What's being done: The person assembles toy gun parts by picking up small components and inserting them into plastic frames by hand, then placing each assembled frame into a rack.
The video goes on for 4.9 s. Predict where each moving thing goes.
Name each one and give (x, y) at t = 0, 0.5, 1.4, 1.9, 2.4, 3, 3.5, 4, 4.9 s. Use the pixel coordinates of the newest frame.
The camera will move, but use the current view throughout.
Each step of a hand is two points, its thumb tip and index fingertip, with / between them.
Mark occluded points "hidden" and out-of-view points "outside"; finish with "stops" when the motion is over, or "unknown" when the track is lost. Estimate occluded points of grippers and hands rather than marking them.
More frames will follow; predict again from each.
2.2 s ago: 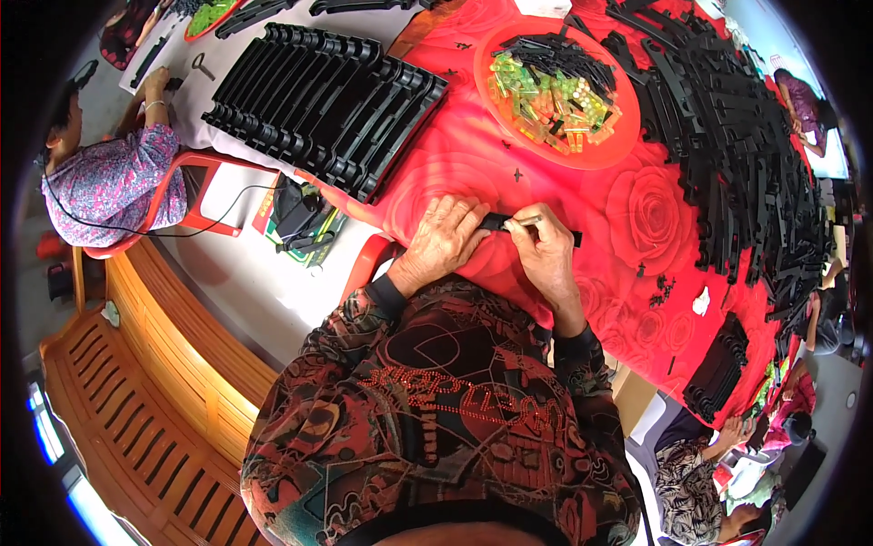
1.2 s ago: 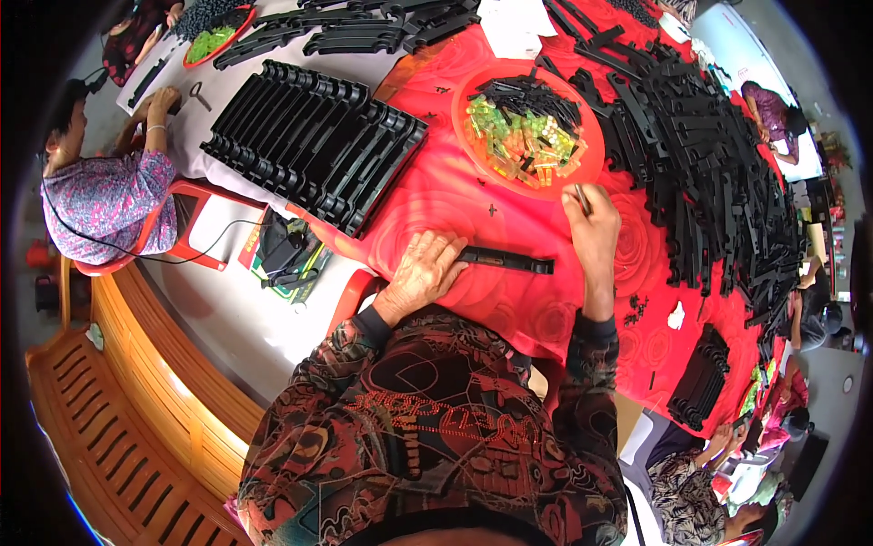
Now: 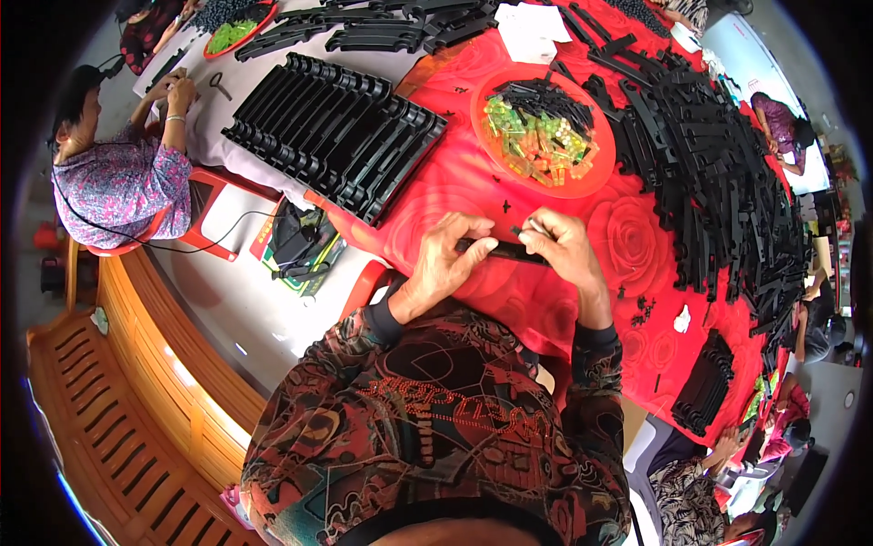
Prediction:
thin metal hand tool: (537, 228) (546, 249) (539, 269) (563, 246) (545, 249) (530, 255) (528, 262) (523, 251) (524, 245)
small black plastic strip: (516, 231) (512, 259) (508, 278) (526, 253) (509, 257) (500, 260) (501, 262) (497, 254) (497, 246)
left hand: (492, 246)/(487, 225) (496, 265)/(491, 258) (476, 291)/(494, 278) (461, 255)/(464, 234) (462, 268)/(467, 244) (465, 271)/(467, 249) (480, 260)/(479, 243) (476, 254)/(470, 239) (476, 250)/(474, 241)
right hand: (521, 234)/(528, 235) (524, 252)/(524, 254) (518, 278)/(521, 283) (541, 249)/(543, 256) (525, 255)/(531, 259) (516, 260)/(528, 262) (515, 262)/(528, 263) (511, 253)/(526, 256) (511, 242)/(525, 246)

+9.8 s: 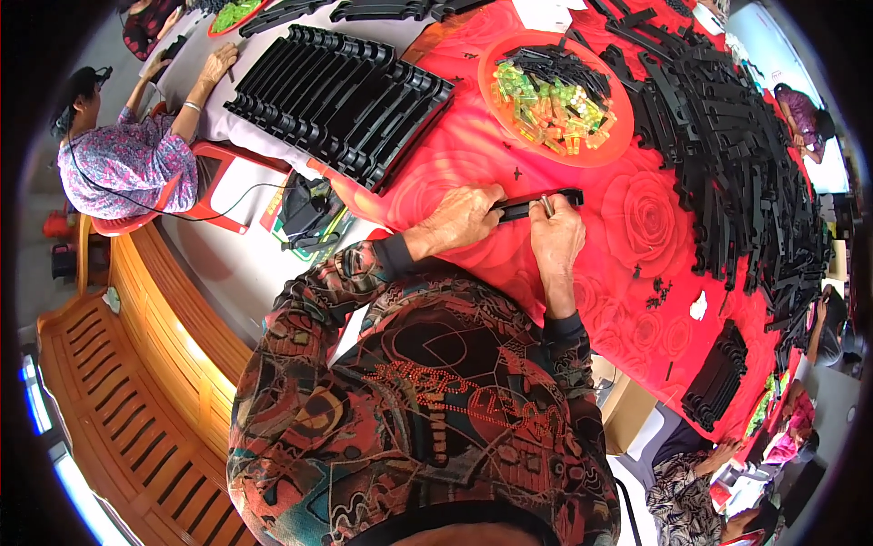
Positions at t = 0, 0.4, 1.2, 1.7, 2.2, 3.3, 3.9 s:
thin metal hand tool: (547, 206) (542, 214) (580, 228) (575, 231) (606, 237) (555, 232) (570, 232)
long black plastic frame: (520, 207) (514, 225) (518, 229) (516, 233) (516, 233) (519, 232) (511, 232)
small black plastic strip: (517, 212) (512, 229) (516, 230) (517, 235) (517, 235) (520, 234) hidden
left hand: (496, 213)/(496, 202) (493, 239)/(491, 219) (473, 248)/(496, 230) (480, 253)/(506, 237) (479, 252)/(508, 236) (484, 249)/(509, 236) (500, 245)/(506, 232)
right hand: (534, 203)/(544, 208) (530, 211)/(539, 216) (570, 220)/(571, 217) (567, 223)/(571, 216) (609, 227)/(600, 228) (542, 228)/(549, 228) (563, 226)/(566, 227)

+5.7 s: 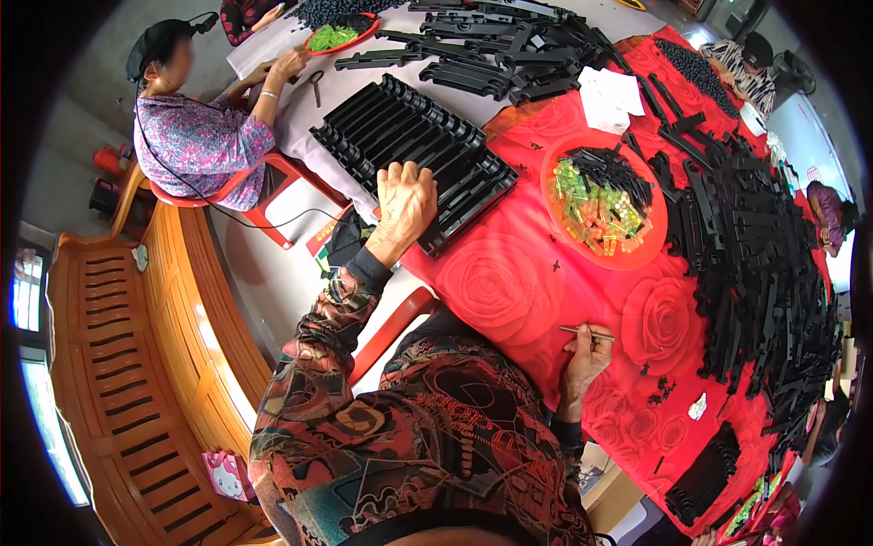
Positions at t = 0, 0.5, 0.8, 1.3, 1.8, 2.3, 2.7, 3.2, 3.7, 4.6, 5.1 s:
thin metal hand tool: (587, 332) (581, 339) (600, 348) (684, 267) (690, 258) (693, 338) (619, 312) (653, 275) (588, 214) (580, 336) (555, 336)
long black plastic frame: hidden hidden hidden (686, 225) (689, 224) (683, 293) (555, 301) (549, 294) (547, 294) (537, 318) (542, 319)
left hand: (435, 186)/(426, 184) (465, 202)/(455, 194) (520, 294)/(522, 260) (505, 315)/(513, 279) (506, 314)/(515, 280) (507, 309)/(514, 277) (521, 302)/(528, 260) (519, 297)/(524, 273) (522, 298)/(524, 274) (512, 327)/(522, 303) (523, 333)/(533, 319)
right hand: (585, 327)/(587, 330) (593, 330)/(582, 334) (619, 330)/(597, 338) (673, 261)/(683, 260) (680, 248)/(688, 255) (689, 337)/(689, 331) (605, 318)/(601, 313) (636, 272)/(640, 267) (583, 219)/(587, 213) (568, 328)/(573, 323) (550, 329)/(554, 325)

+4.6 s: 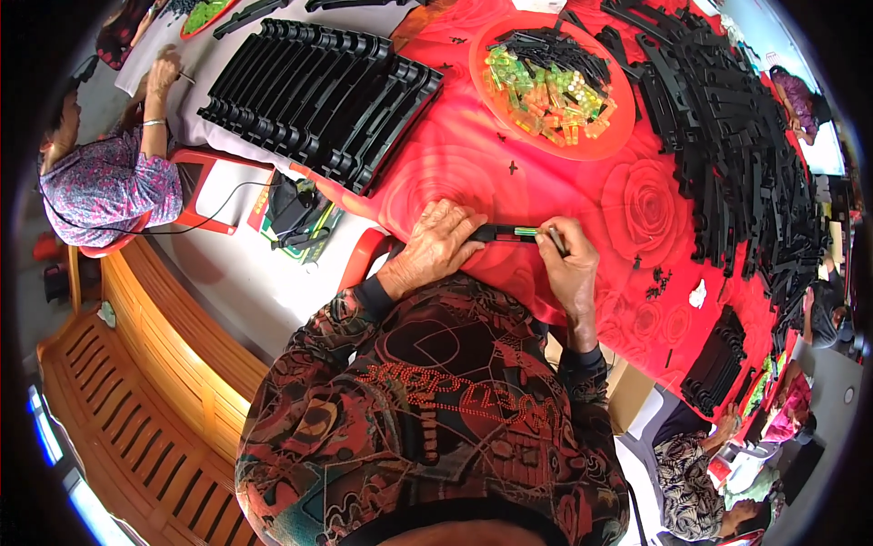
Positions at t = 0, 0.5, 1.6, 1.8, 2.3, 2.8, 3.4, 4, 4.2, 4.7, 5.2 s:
thin metal hand tool: (557, 242) (528, 247) (544, 240) (537, 239) (526, 237) (524, 235) (570, 232) (538, 237) (539, 240) (534, 233) (580, 76)
small translucent green vial: (525, 232) (511, 236) (509, 239) (508, 239) hidden hidden hidden hidden hidden hidden (508, 236)
left hand: (478, 247)/(481, 218) (491, 252)/(498, 234) (484, 249)/(494, 238) (484, 248)/(493, 238) (483, 248)/(490, 237) (485, 249)/(493, 237) (494, 244)/(499, 236) (496, 243)/(499, 236) (496, 244)/(499, 237) (502, 243)/(503, 233) (465, 195)/(448, 199)
right hand: (541, 235)/(546, 228) (521, 240)/(524, 234) (534, 238)/(539, 232) (530, 238)/(536, 233) (517, 237)/(524, 232) (509, 235)/(518, 232) (557, 228)/(562, 227) (528, 235)/(536, 233) (529, 237)/(536, 237) (528, 232)/(534, 233) (567, 75)/(566, 72)

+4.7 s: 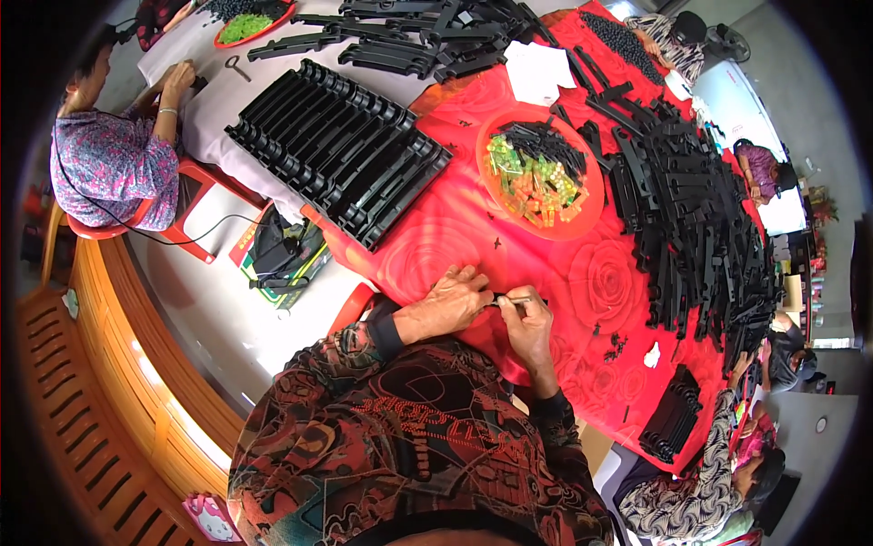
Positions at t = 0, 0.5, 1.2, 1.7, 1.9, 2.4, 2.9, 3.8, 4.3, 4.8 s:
thin metal hand tool: (511, 300) (564, 168) (535, 126) (552, 133) (553, 162) (542, 231) (524, 308) (522, 305) (521, 300) (526, 289)
small black plastic strip: hidden hidden hidden hidden (543, 160) (487, 301) (493, 309) (490, 304) (490, 299) (494, 292)
left hand: (482, 308)/(483, 300) (456, 263)/(439, 265) (453, 263)/(442, 262) (453, 261)/(443, 261) (446, 252)/(440, 250) (478, 277)/(478, 290) (481, 312)/(479, 314) (455, 310)/(459, 286) (463, 308)/(466, 279) (473, 298)/(468, 285)
right hand: (506, 299)/(512, 300) (554, 167)/(553, 163) (532, 132)/(537, 126) (546, 137)/(553, 139) (543, 169)/(548, 174) (504, 296)/(506, 290) (504, 309)/(510, 313) (503, 305)/(509, 309) (505, 300)/(510, 303) (509, 290)/(519, 295)

